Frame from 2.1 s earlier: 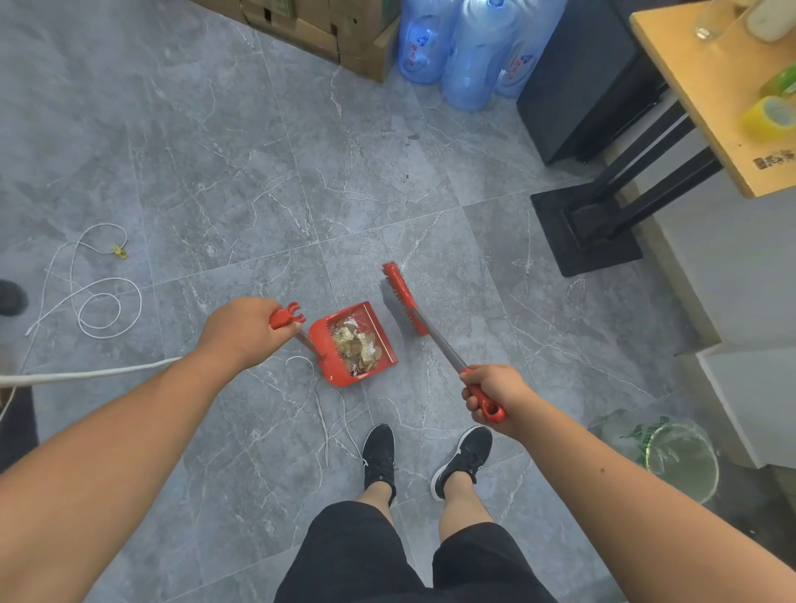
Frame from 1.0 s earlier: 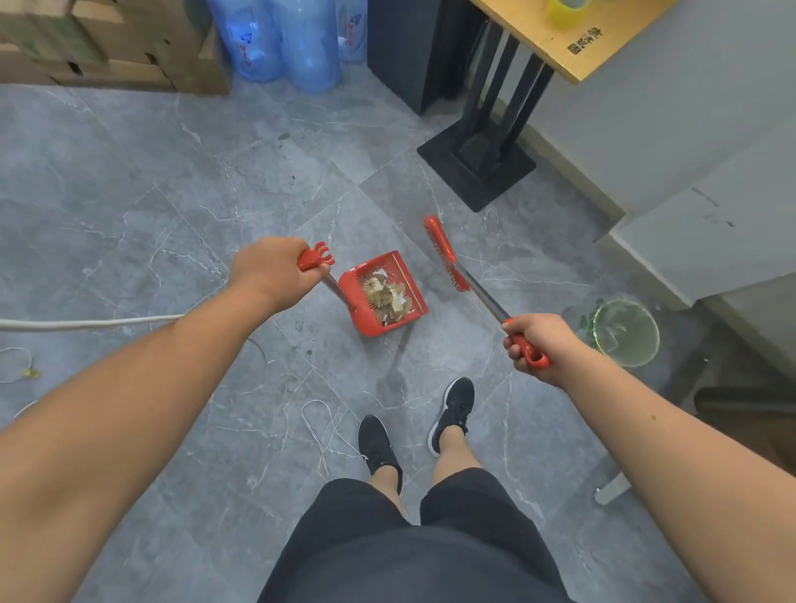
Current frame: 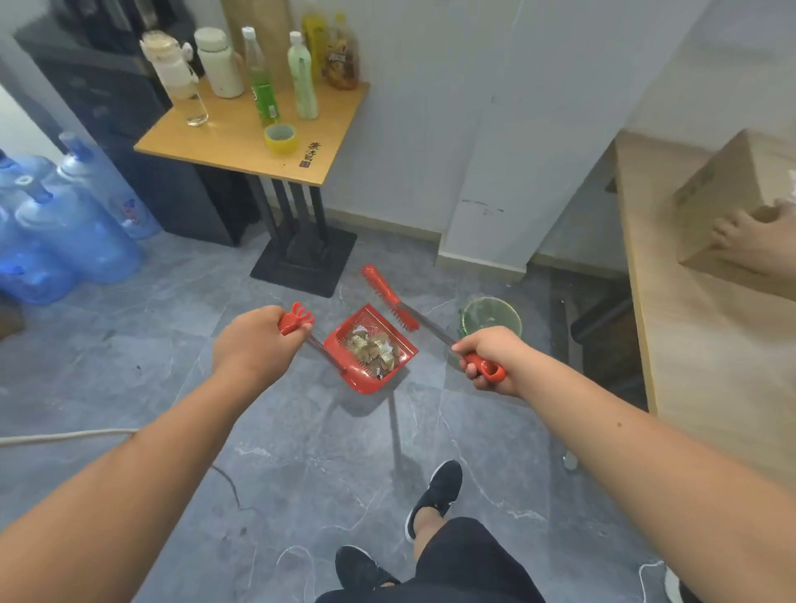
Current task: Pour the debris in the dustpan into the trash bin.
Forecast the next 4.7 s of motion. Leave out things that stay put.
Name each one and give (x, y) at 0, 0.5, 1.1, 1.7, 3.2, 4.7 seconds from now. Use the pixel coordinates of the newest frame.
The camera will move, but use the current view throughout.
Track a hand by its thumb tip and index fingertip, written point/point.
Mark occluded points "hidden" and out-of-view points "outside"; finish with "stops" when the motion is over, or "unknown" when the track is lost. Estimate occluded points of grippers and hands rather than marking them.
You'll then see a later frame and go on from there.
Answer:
red long-handled dustpan: (366, 349) (475, 264) (545, 231) (532, 230) (538, 243) (489, 198)
red broom with metal handle: (429, 326) (540, 259) (603, 268) (583, 282) (583, 308) (565, 197)
pile of paper debris: (372, 351) (440, 289) (491, 276) (494, 283) (493, 322) (493, 322)
left hand: (308, 318)/(285, 343) (437, 236)/(429, 237) (514, 211)/(501, 209) (482, 251)/(491, 238) (476, 262)/(488, 266) (544, 88)/(531, 77)
right hand: (455, 354)/(461, 353) (554, 306)/(563, 296) (616, 315)/(623, 306) (577, 330)/(597, 322) (568, 361)/(590, 356) (596, 183)/(595, 183)

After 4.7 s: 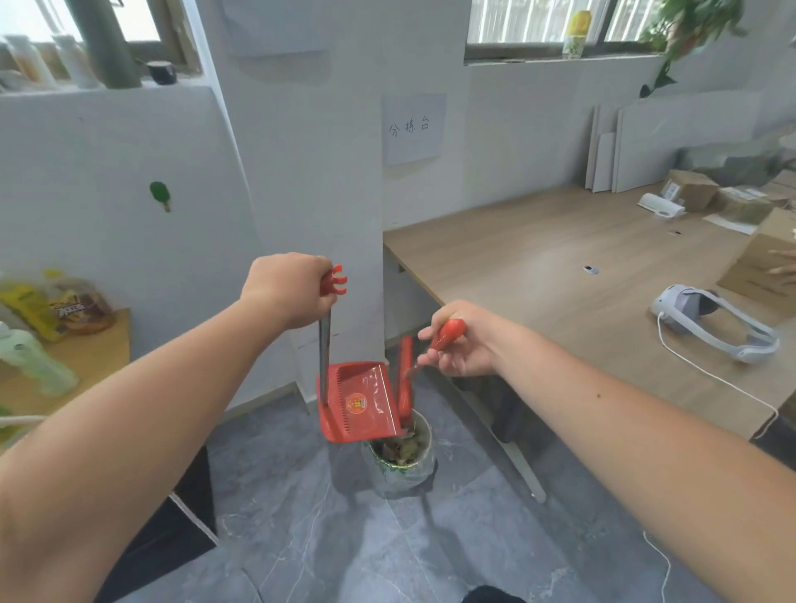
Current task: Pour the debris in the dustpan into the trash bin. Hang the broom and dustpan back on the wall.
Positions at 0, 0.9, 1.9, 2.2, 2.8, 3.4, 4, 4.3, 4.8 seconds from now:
red long-handled dustpan: (353, 400) (393, 342) (251, 294) (185, 293) (176, 302) (216, 295) (211, 310) (211, 314) (215, 321)
red broom with metal handle: (417, 363) (402, 237) (248, 207) (183, 205) (170, 233) (196, 241) (185, 254) (188, 263) (192, 272)
left hand: (335, 288)/(318, 287) (363, 209)/(333, 206) (253, 181)/(224, 192) (192, 183)/(169, 193) (182, 224)/(164, 231) (198, 242)/(188, 252) (189, 256)/(183, 269) (194, 264)/(186, 277) (197, 273)/(189, 282)
right hand: (431, 340)/(429, 339) (378, 142)/(390, 169) (207, 128)/(218, 127) (145, 132)/(157, 127) (137, 183)/(147, 178) (161, 206)/(174, 205) (154, 219)/(161, 215) (162, 229)/(165, 223) (167, 240)/(170, 238)

